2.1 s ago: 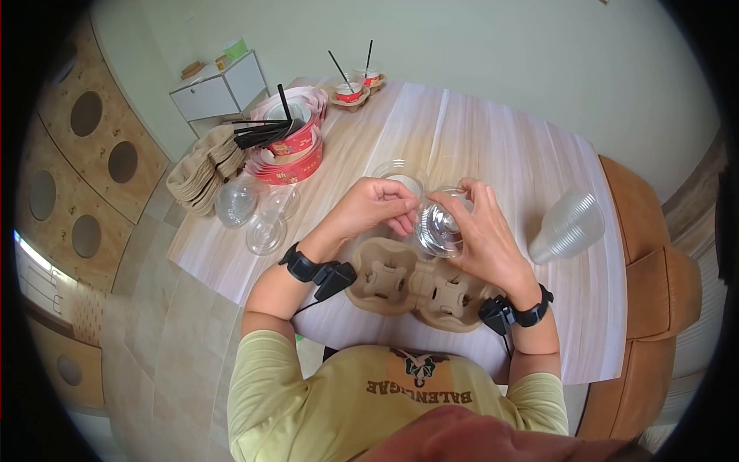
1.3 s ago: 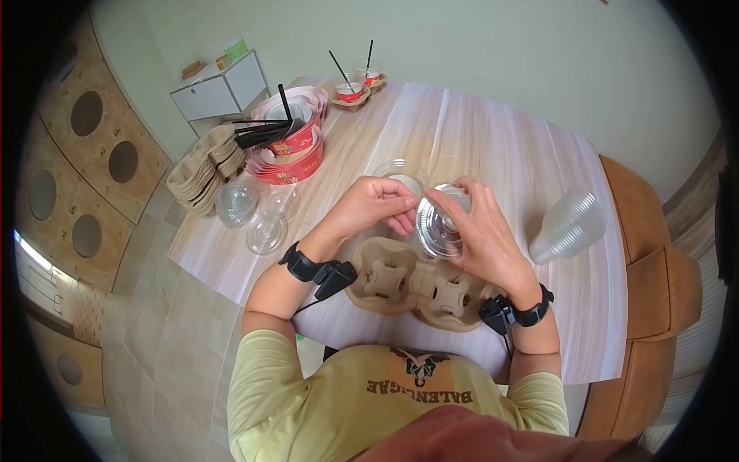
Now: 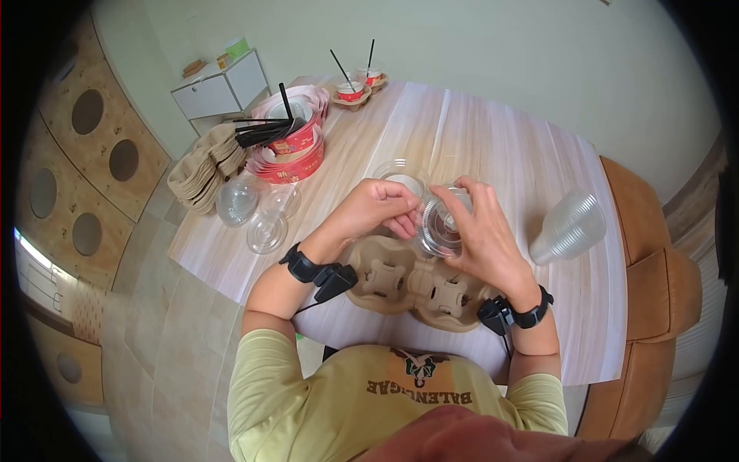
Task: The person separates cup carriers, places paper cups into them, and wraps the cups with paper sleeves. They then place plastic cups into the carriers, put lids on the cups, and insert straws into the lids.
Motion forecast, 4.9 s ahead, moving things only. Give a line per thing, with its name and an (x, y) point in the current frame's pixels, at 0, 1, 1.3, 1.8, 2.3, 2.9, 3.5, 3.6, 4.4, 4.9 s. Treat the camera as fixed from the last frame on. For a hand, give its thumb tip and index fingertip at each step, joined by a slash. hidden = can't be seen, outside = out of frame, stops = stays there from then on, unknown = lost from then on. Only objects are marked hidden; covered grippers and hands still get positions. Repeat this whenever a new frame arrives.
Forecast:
left hand: (413, 200)/(418, 211) (415, 201)/(422, 207) (414, 211)/(419, 211) (422, 215)/(424, 218) (422, 213)/(426, 216) (422, 211)/(432, 205) (422, 213)/(432, 209) (423, 214)/(433, 210) stops
right hand: (452, 246)/(440, 188) (452, 247)/(435, 190) (438, 261)/(431, 186) (437, 260)/(439, 178) (445, 255)/(435, 182) (447, 247)/(443, 176) (445, 251)/(449, 174) (444, 252)/(449, 174) (438, 262)/(447, 176) (439, 258)/(449, 177)

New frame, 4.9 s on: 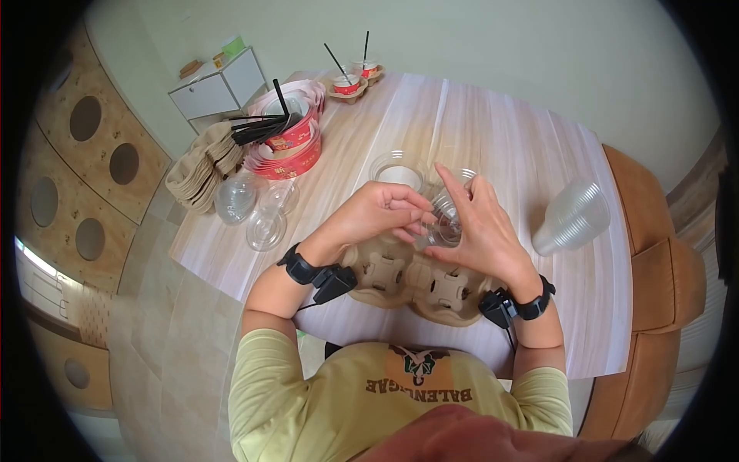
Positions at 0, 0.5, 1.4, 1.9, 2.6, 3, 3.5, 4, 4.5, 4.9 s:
clear plastic dome lid: (443, 219) (442, 219) (469, 208) (486, 189) (482, 211) (485, 180) (422, 195) (435, 222) (423, 198) (427, 213)
clear plastic dome lid: (443, 219) (442, 219) (469, 208) (486, 189) (482, 211) (485, 180) (422, 195) (435, 222) (423, 198) (427, 213)
cardboard carrier with two red cups: hidden hidden (425, 210) (425, 210) (425, 199) (412, 169) stops
left hand: (417, 212)/(428, 208) (417, 214)/(426, 211) (385, 230)/(391, 224) (352, 220)/(354, 197) (371, 192)/(372, 176) (355, 173)/(353, 168) (403, 190)/(401, 192) (415, 217)/(411, 223) (411, 204)/(408, 208) (396, 191)/(402, 188)
right hand: (436, 251)/(444, 167) (433, 251)/(441, 168) (474, 185)/(472, 177) (495, 169)/(496, 179) (494, 198)/(488, 207) (497, 166)/(491, 169) (437, 202)/(427, 164) (465, 245)/(417, 181) (441, 188)/(417, 174) (433, 196)/(424, 188)

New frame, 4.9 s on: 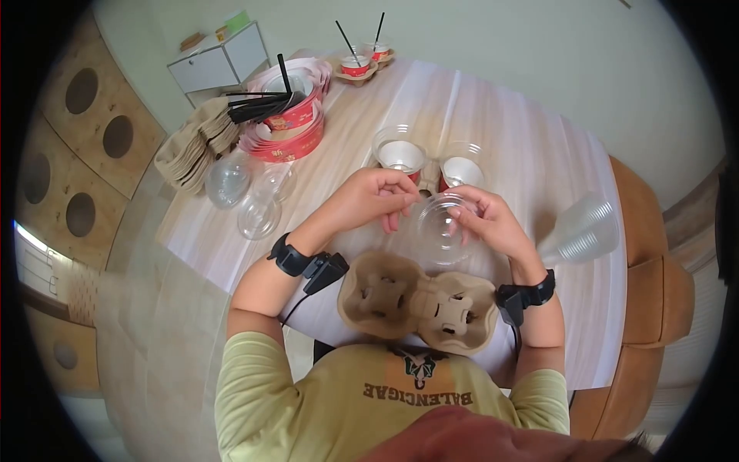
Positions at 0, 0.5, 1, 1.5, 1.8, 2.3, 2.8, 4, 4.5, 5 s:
clear plastic dome lid: (443, 228) (434, 240) (430, 219) (427, 221) (433, 222) (433, 225) (434, 227) stops
clear plastic dome lid: (443, 228) (434, 240) (430, 219) (427, 221) (433, 222) (433, 225) (434, 227) stops
left hand: (411, 198)/(418, 195) (406, 211)/(407, 214) (414, 198)/(415, 201) (420, 209)/(417, 211) (416, 204)/(415, 207) (411, 203)/(413, 211) stops
right hand: (452, 209)/(442, 198) (436, 223)/(426, 215) (433, 204)/(426, 190) (425, 244)/(428, 181) (428, 217)/(433, 189) (430, 214)/(431, 201) (430, 216)/(430, 205) stops

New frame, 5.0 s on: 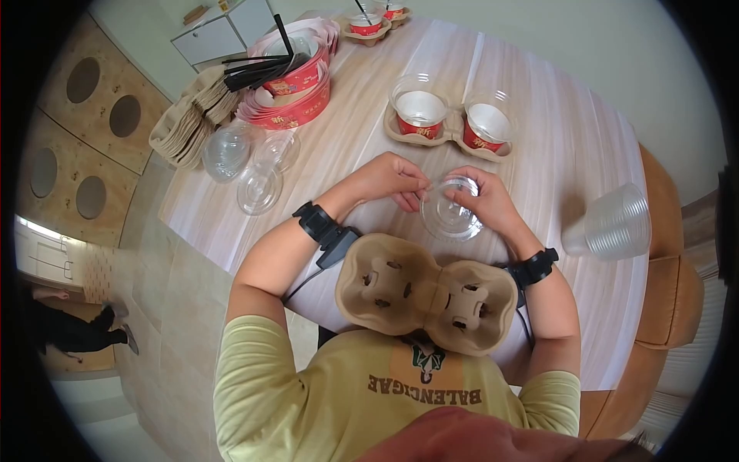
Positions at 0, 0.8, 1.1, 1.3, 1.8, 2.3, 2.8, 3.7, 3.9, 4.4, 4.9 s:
clear plastic dome lid: (453, 209) (449, 213) (448, 213) (447, 213) (455, 198) (450, 196) (447, 196) (450, 194) (455, 191) stops
clear plastic dome lid: (453, 209) (449, 213) (448, 213) (447, 213) (455, 198) (450, 196) (447, 196) (450, 194) (455, 191) (454, 191) (459, 195)
left hand: (424, 181)/(427, 190) (422, 187)/(424, 194) (421, 190)/(423, 194) (422, 195)/(425, 195) (427, 188)/(429, 190) (429, 181)/(429, 184) (438, 181)/(437, 188) (451, 181)/(448, 195) (458, 179)/(452, 189) (462, 180)/(457, 192) (463, 184)/(458, 195)
right hand: (447, 195)/(446, 182) (446, 200)/(445, 187) (444, 200)/(444, 186) (446, 200)/(445, 184) (467, 170)/(477, 156) (441, 191)/(452, 191) (445, 191)/(451, 190) (457, 195)/(457, 195) (460, 190)/(460, 191) (463, 194)/(465, 197) (463, 195)/(463, 198)

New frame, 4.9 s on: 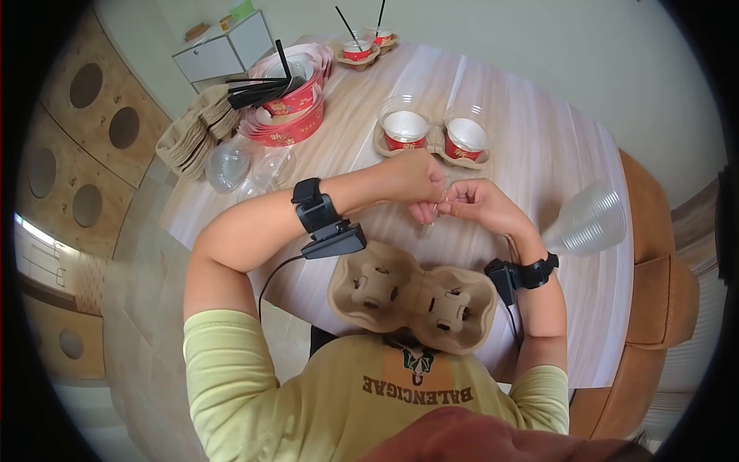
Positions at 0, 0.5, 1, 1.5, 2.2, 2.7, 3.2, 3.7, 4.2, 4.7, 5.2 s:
clear plastic dome lid: (436, 204) (436, 206) (431, 200) (429, 202) (423, 202) (366, 178) (421, 179) (454, 163) (409, 99) (409, 106) (413, 113)
clear plastic dome lid: (439, 207) (439, 208) (433, 203) (432, 205) (436, 210) (437, 217) (426, 196) (407, 193) (388, 191) stops
left hand: (442, 195)/(438, 206) (444, 198)/(439, 210) (437, 191)/(431, 200) (433, 190)/(426, 195) (423, 205)/(411, 199) (341, 179)/(334, 180) (385, 179)/(388, 167) (420, 155)/(421, 146) (380, 104)/(384, 101) (376, 121)/(378, 119) (392, 132)/(396, 125)
right hand: (443, 206)/(443, 209) (448, 211)/(445, 214) (441, 198)/(439, 201) (437, 194)/(435, 191) (442, 203)/(439, 198) (470, 208)/(468, 208) (459, 208)/(452, 173) (463, 179)/(460, 171) (466, 181)/(458, 170) (458, 191)/(447, 181) (446, 209)/(431, 202)

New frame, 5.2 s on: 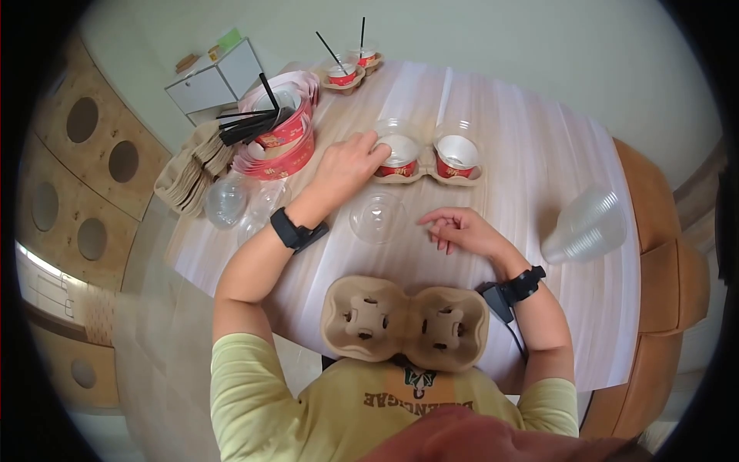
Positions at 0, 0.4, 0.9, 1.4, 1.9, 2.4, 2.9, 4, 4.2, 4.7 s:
clear plastic dome lid: (378, 217) (378, 217) (378, 217) (378, 217) (378, 217) (371, 217) (376, 222) (460, 148) stops
left hand: (376, 161)/(378, 154) (368, 161)/(379, 150) (421, 172)/(420, 121) (416, 182)/(423, 128) (417, 157)/(417, 108) (356, 240)/(363, 229) (353, 224)/(355, 220) (346, 191)/(349, 176) (313, 220)/(317, 215) (318, 217)/(321, 216)
right hand: (436, 230)/(421, 225) (436, 230)/(422, 226) (450, 216)/(447, 224) (484, 180)/(472, 191) (477, 178)/(469, 191) (475, 183)/(466, 196) (469, 191)/(466, 215) (453, 174)/(463, 117) (442, 174)/(452, 122) (428, 167)/(439, 119)

